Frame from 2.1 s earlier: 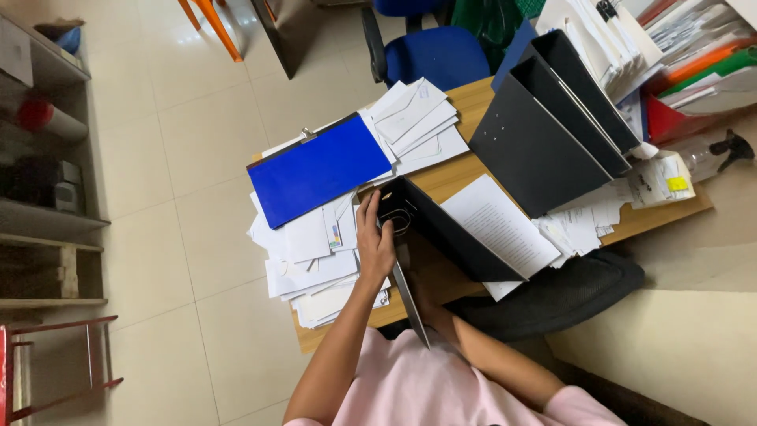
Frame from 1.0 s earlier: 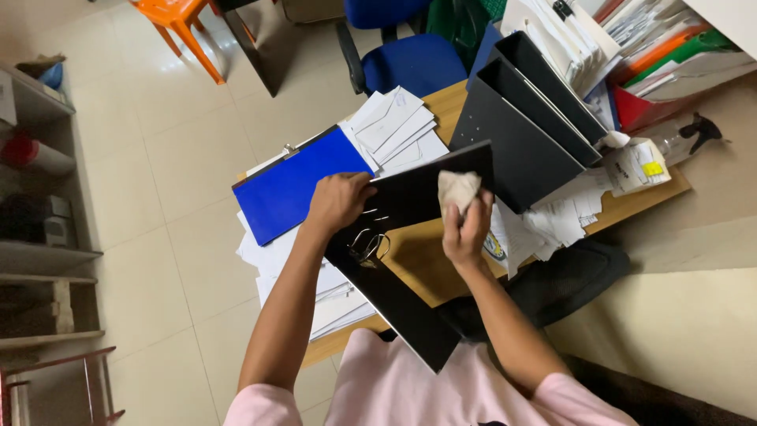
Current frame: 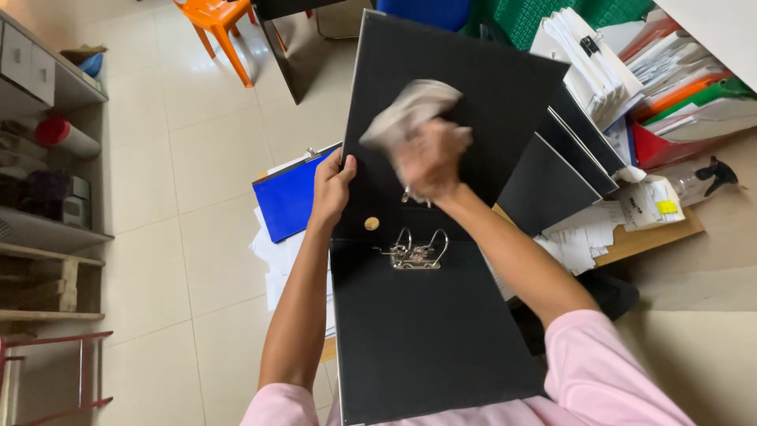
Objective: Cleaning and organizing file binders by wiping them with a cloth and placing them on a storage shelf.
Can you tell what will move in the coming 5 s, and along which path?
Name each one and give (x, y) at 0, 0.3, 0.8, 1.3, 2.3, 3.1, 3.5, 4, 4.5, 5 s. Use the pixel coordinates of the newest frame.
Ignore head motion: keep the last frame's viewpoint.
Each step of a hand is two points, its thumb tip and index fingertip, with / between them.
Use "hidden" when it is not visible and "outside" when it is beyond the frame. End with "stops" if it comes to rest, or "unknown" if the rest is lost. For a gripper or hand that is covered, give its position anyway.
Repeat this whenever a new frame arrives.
black lever arch binder: (426, 231) (430, 232) (426, 233) (417, 234) (362, 255) (414, 251) (395, 247) (398, 238) (402, 225) (433, 249)
beige cleaning cloth: (409, 116) (456, 47) (508, 76) (483, 106) (486, 225) (515, 272) stops
left hand: (355, 156)/(364, 149) (365, 159)/(372, 154) (361, 167)/(368, 166) (351, 171)/(358, 168) (335, 208)/(329, 203) (367, 230)/(351, 203) (358, 219)/(340, 199) (366, 222)/(352, 181) (371, 265)/(333, 233) (464, 330)/(428, 310)
right hand: (388, 164)/(394, 153) (424, 72)/(431, 67) (492, 76)/(503, 81) (459, 112)/(471, 113) (478, 219)/(484, 211) (468, 271)/(465, 261) (446, 314)/(437, 279) (443, 307)/(441, 284) (464, 179)/(463, 166) (451, 205)/(438, 196)

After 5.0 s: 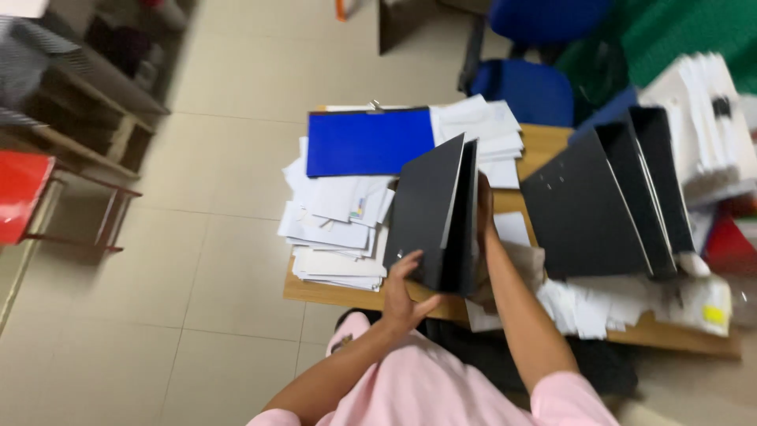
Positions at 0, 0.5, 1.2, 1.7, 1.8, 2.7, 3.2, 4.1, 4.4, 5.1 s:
black lever arch binder: (438, 215) (444, 257) (421, 292) (235, 332) (191, 338) (24, 198) (50, 83) outside outside outside
left hand: (440, 295)/(414, 265) (434, 276)/(426, 246) (402, 308)/(407, 279) (195, 368)/(210, 318) (143, 378)/(160, 329) outside (1, 65)/(30, 67) outside outside outside
right hand: (469, 182)/(460, 170) (466, 262)/(441, 258) (445, 293)/(425, 276) (258, 322)/(241, 316) (208, 324)/(194, 317) (19, 177)/(11, 189) (52, 65)/(44, 76) outside outside outside

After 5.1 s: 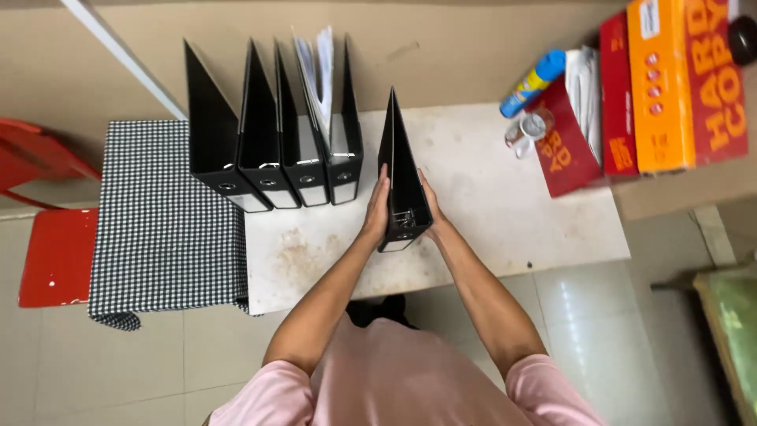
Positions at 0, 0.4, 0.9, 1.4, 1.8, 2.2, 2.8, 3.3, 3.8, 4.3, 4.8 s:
black lever arch binder: (402, 183) (402, 149) (392, 110) (382, 113) (381, 111) (384, 107) (385, 109) (385, 109) (385, 109) hidden hidden
left hand: (385, 179)/(385, 165) (389, 145)/(387, 134) (405, 149)/(379, 143) (387, 148)/(378, 151) (382, 146)/(365, 155) (384, 146)/(364, 150) (389, 166)/(350, 179) (359, 214)/(339, 203) (198, 335)/(169, 345) outside outside
right hand: (420, 170)/(394, 177) (423, 136)/(395, 147) (430, 115)/(407, 112) (399, 124)/(392, 110) (399, 121)/(391, 109) (401, 121)/(394, 111) (421, 116)/(405, 119) (391, 205)/(395, 194) (215, 281)/(211, 258) outside/(84, 410) outside

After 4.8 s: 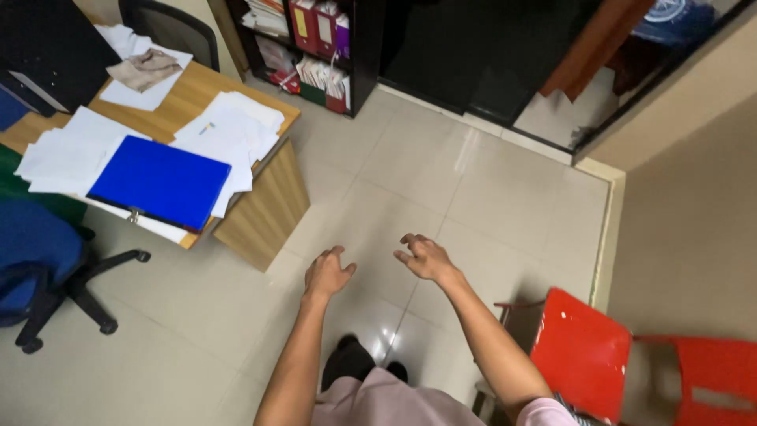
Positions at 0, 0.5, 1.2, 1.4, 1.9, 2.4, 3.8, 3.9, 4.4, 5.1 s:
beige cleaning cloth: (143, 70) (143, 70) (143, 70) (143, 70) (143, 70) (143, 70) (127, 66) (129, 64) (133, 45) (147, 35)
left hand: (354, 266)/(341, 248) (307, 162)/(297, 152) (278, 75)/(267, 72) (262, 60)/(249, 58) (217, 38)/(201, 44) (193, 40)/(187, 56) (153, 68)/(157, 89) (148, 62)/(146, 80) (147, 31)/(138, 45) (144, 30)/(134, 37)
right hand: (397, 253)/(405, 242) (348, 148)/(357, 144) (307, 64)/(311, 61) (287, 54)/(288, 46) (226, 18)/(220, 18) (170, 23)/(163, 29) (111, 47)/(115, 62) (110, 37)/(111, 56) (121, 25)/(115, 43) (115, 19)/(116, 30)

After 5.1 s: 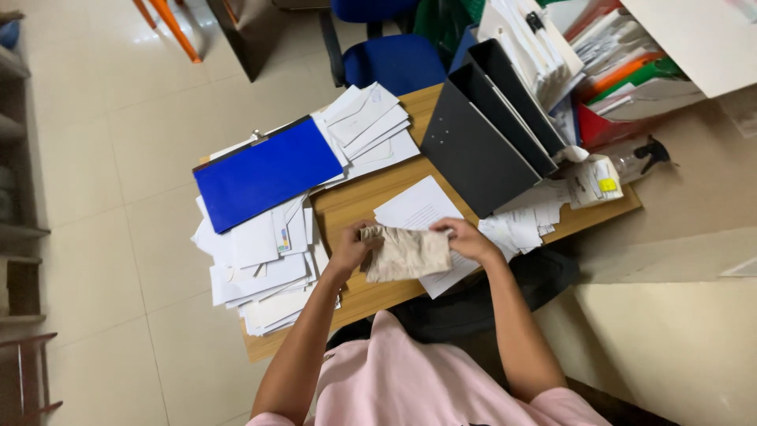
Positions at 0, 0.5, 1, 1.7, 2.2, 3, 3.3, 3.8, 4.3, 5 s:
beige cleaning cloth: (406, 253) (435, 252) (469, 286) (468, 281) (424, 266) (398, 210) (388, 189) (379, 183) (435, 194) (461, 260)
black lever arch binder: (481, 148) (481, 148) (480, 160) (441, 166) (374, 277) (361, 261) (362, 265) (363, 267) (351, 238) (372, 244)
left hand: (381, 240)/(382, 224) (444, 198)/(450, 170) (443, 145)/(473, 110) (415, 190)/(420, 163) (367, 257)/(391, 250) (390, 245)/(390, 231) (392, 255)/(390, 236) (399, 262)/(395, 246) (383, 254)/(399, 240) (425, 254)/(422, 236)
right hand: (438, 235)/(429, 228) (444, 271)/(449, 261) (473, 287)/(469, 281) (470, 275)/(465, 276) (437, 271)/(424, 245) (403, 252)/(381, 253) (402, 205)/(381, 204) (403, 188)/(390, 178) (453, 182)/(432, 180) (463, 212)/(453, 216)

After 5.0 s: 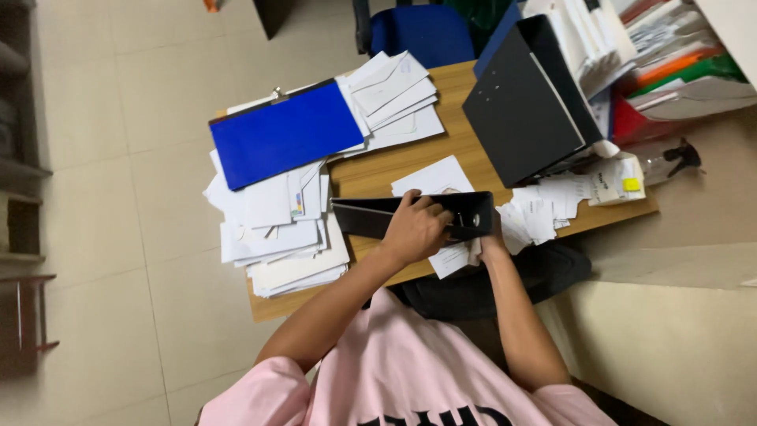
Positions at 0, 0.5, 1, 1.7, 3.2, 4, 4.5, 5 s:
beige cleaning cloth: (475, 250) (475, 235) (471, 232) (484, 291) (386, 186) (415, 217) (492, 173) (415, 172)
black lever arch binder: (416, 218) (413, 221) (411, 214) (415, 217) (398, 235) (394, 226) (411, 191) (395, 165)
left hand: (448, 237)/(448, 219) (437, 234)/(443, 227) (421, 252)/(434, 249) (420, 256)/(432, 242) (381, 258)/(402, 248) (379, 250)/(404, 237) (429, 206)/(414, 164) (400, 149)/(378, 131)
right hand: (484, 203)/(472, 205) (495, 206)/(479, 203) (462, 260)/(461, 251) (452, 277)/(460, 276) (383, 179)/(379, 169) (411, 208)/(409, 201) (504, 167)/(501, 155) (408, 170)/(415, 151)

